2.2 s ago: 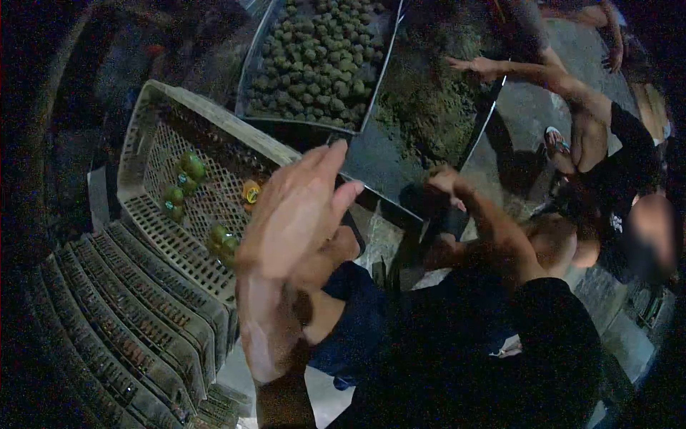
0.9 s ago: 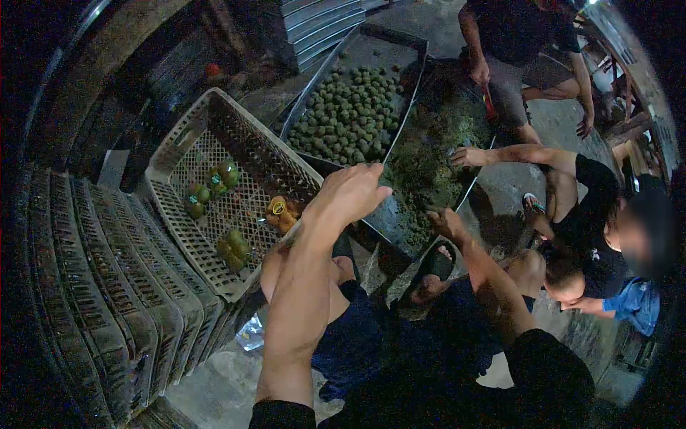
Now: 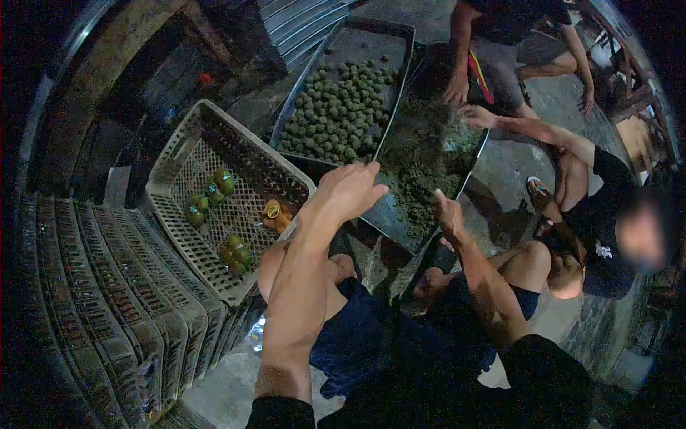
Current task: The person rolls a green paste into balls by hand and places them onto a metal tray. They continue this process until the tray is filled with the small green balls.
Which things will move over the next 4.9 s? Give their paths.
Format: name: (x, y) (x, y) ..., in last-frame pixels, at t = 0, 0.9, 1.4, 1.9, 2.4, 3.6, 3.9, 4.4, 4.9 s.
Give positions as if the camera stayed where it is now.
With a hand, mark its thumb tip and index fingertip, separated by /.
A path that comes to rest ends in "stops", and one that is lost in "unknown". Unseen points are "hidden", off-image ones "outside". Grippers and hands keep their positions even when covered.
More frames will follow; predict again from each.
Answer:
green paste ball: hidden (447, 215) (420, 224) (380, 190) hidden hidden hidden hidden hidden
green paste ball: hidden hidden hidden hidden hidden (432, 226) (439, 213) (444, 213) (449, 213)
left hand: (382, 190)/(370, 170) (369, 189)/(359, 167) (372, 193)/(361, 172) (363, 184)/(355, 163) (354, 184)/(348, 156) (337, 173)/(327, 151) (329, 182)/(316, 161) (331, 180)/(320, 159) (339, 180)/(329, 158)
right hand: (433, 197)/(437, 210) (454, 194)/(442, 203) (420, 210)/(417, 223) (395, 175)/(387, 181) (412, 245)/(418, 245) (421, 221)/(424, 224) (427, 209)/(438, 215) (432, 208)/(435, 220) (455, 194)/(445, 206)

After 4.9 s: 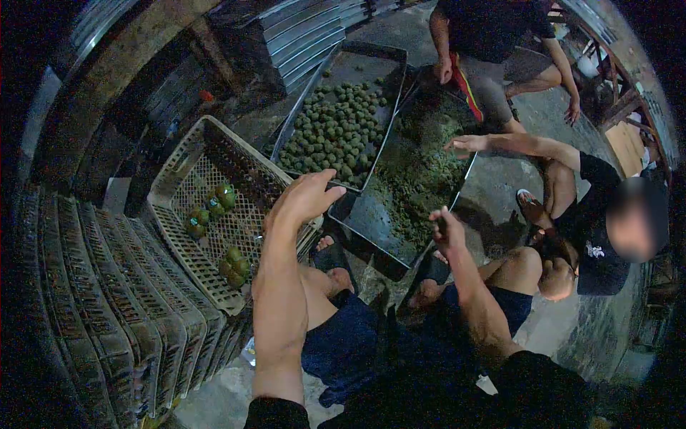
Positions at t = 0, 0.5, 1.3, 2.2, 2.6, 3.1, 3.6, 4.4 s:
green paste ball: hidden hidden hidden hidden (423, 226) (429, 231) (433, 230) (438, 227)
left hand: (340, 190)/(330, 171) (341, 191)/(331, 173) (353, 195)/(343, 176) (356, 189)/(350, 165) (370, 183)/(361, 164) (370, 199)/(357, 176) (352, 212)/(342, 194) (359, 212)/(347, 191)
right hand: (445, 205)/(437, 216) (454, 211)/(447, 216) (401, 229)/(400, 235) (405, 236)/(405, 230) (418, 218)/(422, 217) (426, 226)/(432, 232) (423, 225)/(430, 229) (446, 207)/(434, 215)

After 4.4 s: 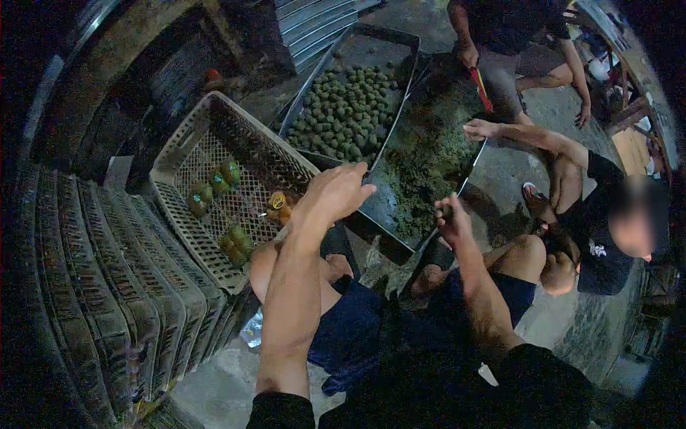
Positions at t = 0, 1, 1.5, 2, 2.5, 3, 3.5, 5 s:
green paste ball: (447, 211) (434, 210) (421, 211) (383, 186) hidden hidden hidden hidden
green paste ball: hidden hidden hidden hidden hidden (420, 200) (424, 216) hidden
left hand: (371, 188)/(360, 167) (380, 177)/(370, 156) (374, 169)/(365, 151) (360, 159)/(348, 140) (361, 162)/(353, 139) (368, 158)/(359, 139) (374, 164)/(365, 146) (376, 165)/(367, 147)
right hand: (455, 191)/(444, 199) (435, 192)/(431, 201) (423, 193)/(423, 205) (404, 180)/(395, 182) (403, 199)/(404, 194) (419, 189)/(417, 192) (417, 220)/(418, 214) (436, 200)/(435, 211)

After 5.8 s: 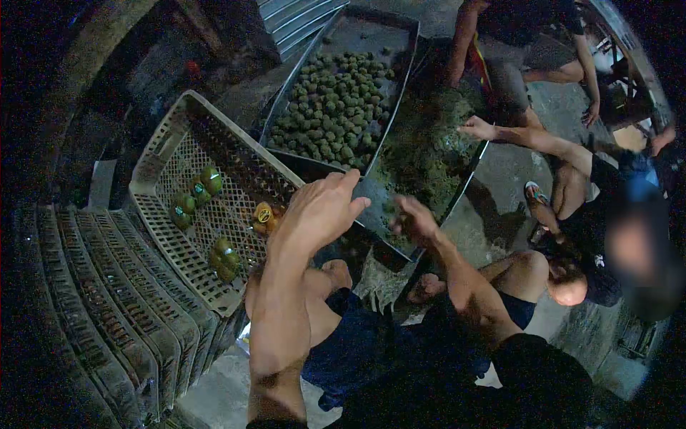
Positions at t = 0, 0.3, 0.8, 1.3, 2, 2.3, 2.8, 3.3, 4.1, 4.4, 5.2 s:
left hand: (363, 203)/(351, 173) (360, 199)/(351, 169) (356, 197)/(347, 166) (362, 194)/(352, 167) (367, 197)/(355, 168) (352, 192)/(338, 163) (348, 188)/(334, 160) (348, 197)/(334, 172) (353, 199)/(339, 177) (354, 204)/(340, 176) (361, 201)/(348, 173)
right hand: (402, 200)/(400, 208) (413, 220)/(417, 212) (375, 232)/(370, 229) (413, 230)/(412, 231) (418, 219)/(422, 214) (427, 215)/(423, 216) (420, 222)/(436, 208) (419, 225)/(428, 232) (423, 218)/(428, 228) (427, 219)/(430, 226) (430, 211)/(435, 214)

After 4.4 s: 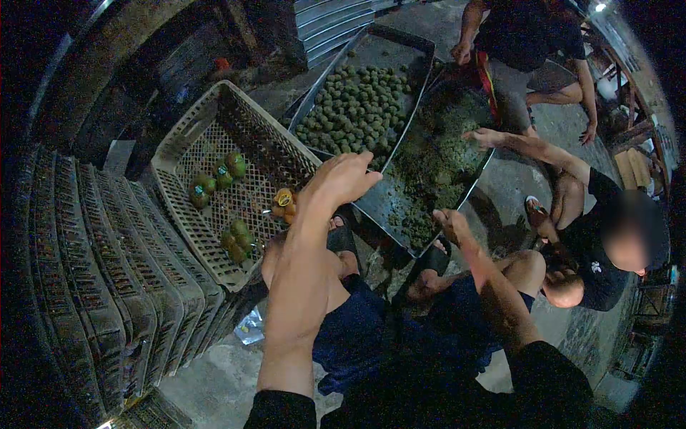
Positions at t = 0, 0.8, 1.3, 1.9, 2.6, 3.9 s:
green paste ball: (439, 218) (444, 208) (455, 230) hidden hidden hidden
left hand: (378, 178)/(366, 157) (384, 177)/(373, 156) (346, 145)/(334, 129) (343, 128)/(337, 112) (352, 160)/(345, 140) (379, 162)/(368, 143)
right hand: (435, 213)/(437, 221) (438, 206)/(442, 210) (472, 209)/(463, 215) (438, 212)/(431, 227) (405, 258)/(401, 253) (433, 214)/(434, 217)

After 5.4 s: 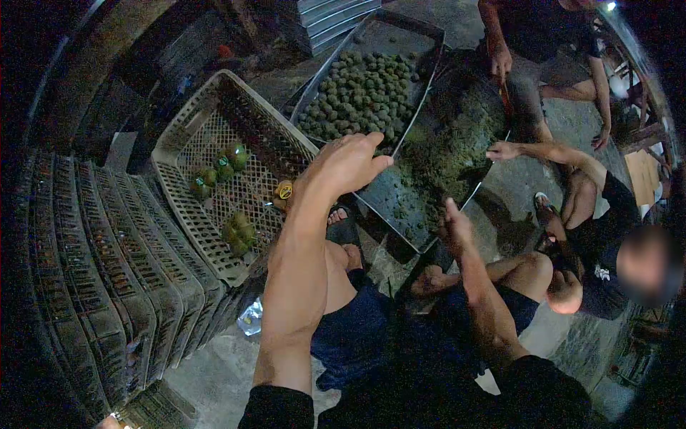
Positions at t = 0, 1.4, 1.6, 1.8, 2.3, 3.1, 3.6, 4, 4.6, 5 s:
green paste ball: hidden hidden hidden hidden hidden hidden hidden hidden (448, 201) (461, 188)
left hand: (387, 161)/(375, 138) (367, 154)/(357, 127) (366, 169)/(359, 135) (363, 185)/(362, 143) (369, 178)/(361, 147) (377, 183)/(371, 150) (371, 172)/(370, 144) (393, 202)/(383, 199) (409, 204)/(399, 196) (419, 210)/(408, 202)
right hand: (450, 199)/(444, 212) (408, 167)/(407, 162) (407, 196)/(401, 181) (392, 213)/(384, 202) (405, 227)/(397, 221) (412, 255)/(414, 253) (421, 227)/(421, 228) (435, 190)/(437, 205) (456, 183)/(448, 193) (468, 176)/(462, 178)

